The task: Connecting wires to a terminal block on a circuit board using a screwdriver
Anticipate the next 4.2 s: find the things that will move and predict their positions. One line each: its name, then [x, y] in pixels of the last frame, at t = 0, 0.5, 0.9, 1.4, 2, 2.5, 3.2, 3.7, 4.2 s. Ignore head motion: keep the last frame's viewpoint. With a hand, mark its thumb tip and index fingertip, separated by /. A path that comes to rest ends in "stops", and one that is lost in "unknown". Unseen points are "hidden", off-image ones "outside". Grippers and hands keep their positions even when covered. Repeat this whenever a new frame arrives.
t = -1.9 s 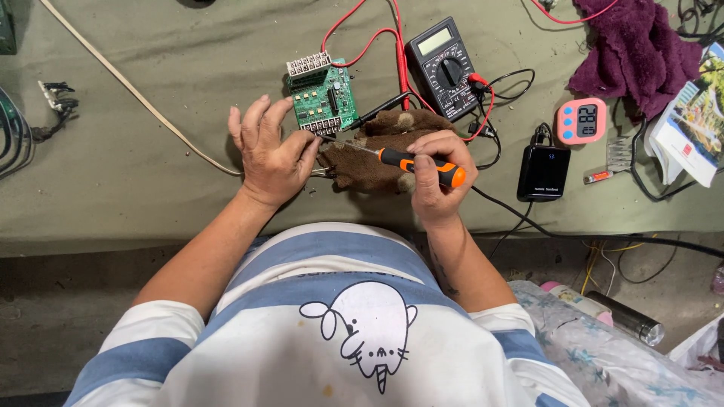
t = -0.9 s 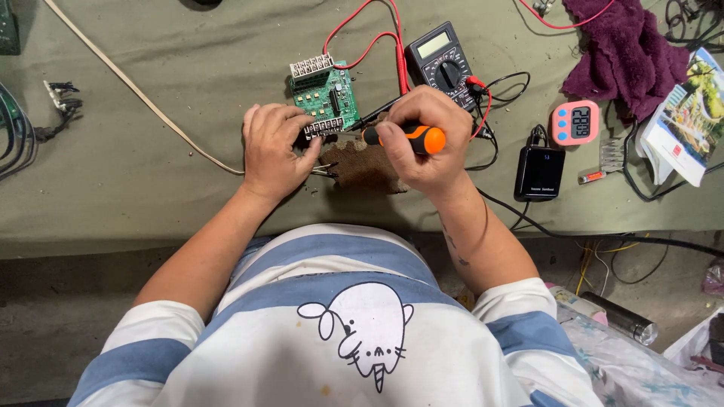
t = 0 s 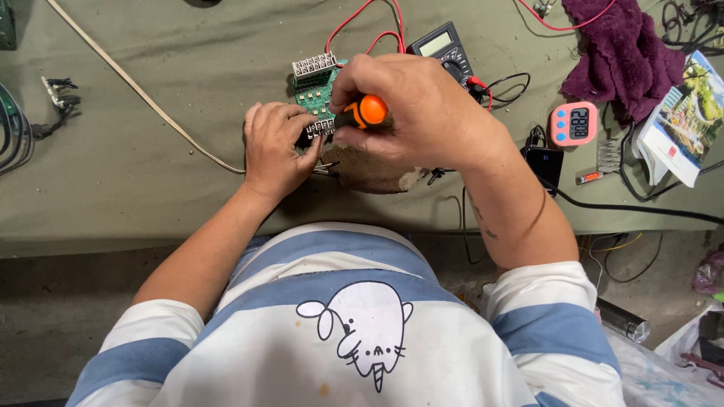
orange and black screwdriver: [360, 114] [379, 97] [373, 107] [368, 118] [351, 102] [355, 111] [361, 112] [371, 109] [368, 104]
left hand: [321, 133]/[314, 121] [320, 135]/[314, 123] [320, 135]/[314, 122] [319, 135]/[314, 122] [333, 121]/[329, 119] [332, 125]/[340, 111] [331, 136]/[332, 102] [318, 138]/[315, 121] [318, 138]/[314, 120]
right hand: [339, 133]/[346, 103] [351, 112]/[363, 94] [344, 119]/[358, 102] [320, 125]/[365, 107] [327, 137]/[339, 70] [335, 130]/[345, 89] [334, 126]/[343, 105] [348, 119]/[348, 99] [346, 115]/[347, 96]

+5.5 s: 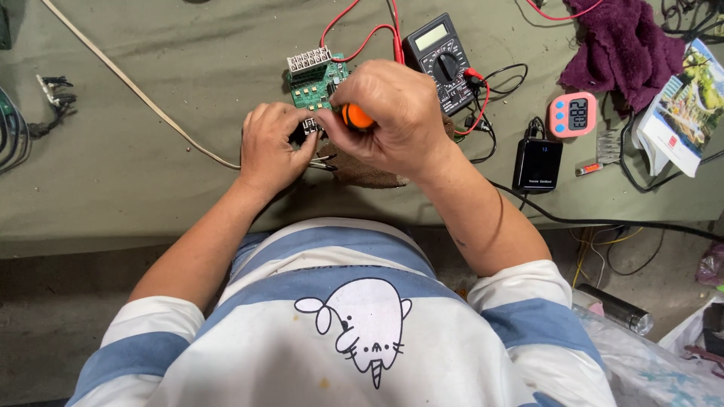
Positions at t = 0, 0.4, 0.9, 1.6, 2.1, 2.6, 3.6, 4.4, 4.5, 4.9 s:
orange and black screwdriver: [353, 116] [364, 110] [344, 113] [418, 124] [422, 143] [425, 126] [361, 98] [358, 107] [354, 108] [343, 99]
right hand: [319, 108]/[339, 105] [327, 84]/[357, 100] [306, 108]/[315, 107] [404, 120]/[396, 126] [406, 141]/[395, 147] [412, 126]/[394, 127] [350, 97]/[349, 105] [325, 119]/[336, 122] [322, 120]/[333, 122] [309, 111]/[327, 115]

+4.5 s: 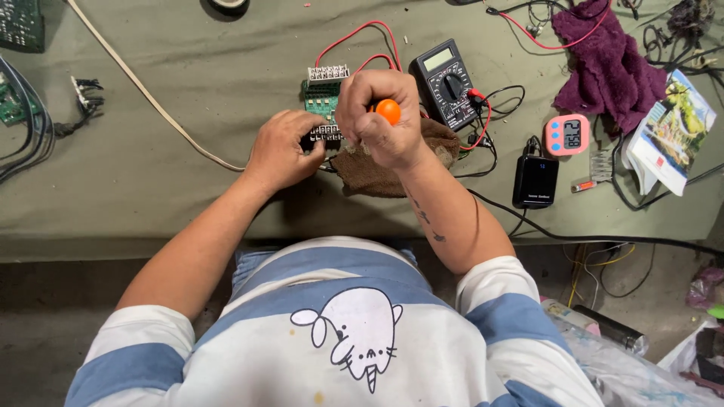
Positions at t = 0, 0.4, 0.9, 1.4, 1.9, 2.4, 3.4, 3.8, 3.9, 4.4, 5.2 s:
orange and black screwdriver: [384, 112] [375, 103] [374, 99] [363, 112] [361, 96] [359, 91] [361, 96] [356, 114] [359, 112] [395, 105] [392, 145]
left hand: [318, 142]/[325, 123] [318, 144]/[326, 125] [318, 145]/[328, 126] [317, 143]/[322, 129] [317, 143]/[322, 131] [320, 138]/[322, 124] [321, 141]/[328, 124] [321, 141]/[326, 121] [321, 141]/[326, 120] [323, 141]/[325, 120] [101, 91]/[65, 68]
right hand: [358, 120]/[360, 126] [348, 111]/[355, 119] [346, 111]/[352, 120] [336, 133]/[343, 131] [337, 101]/[332, 108] [352, 92]/[321, 90] [359, 94]/[339, 75] [351, 115]/[344, 98] [349, 105]/[345, 94] [427, 102]/[429, 65] [389, 152]/[394, 129]

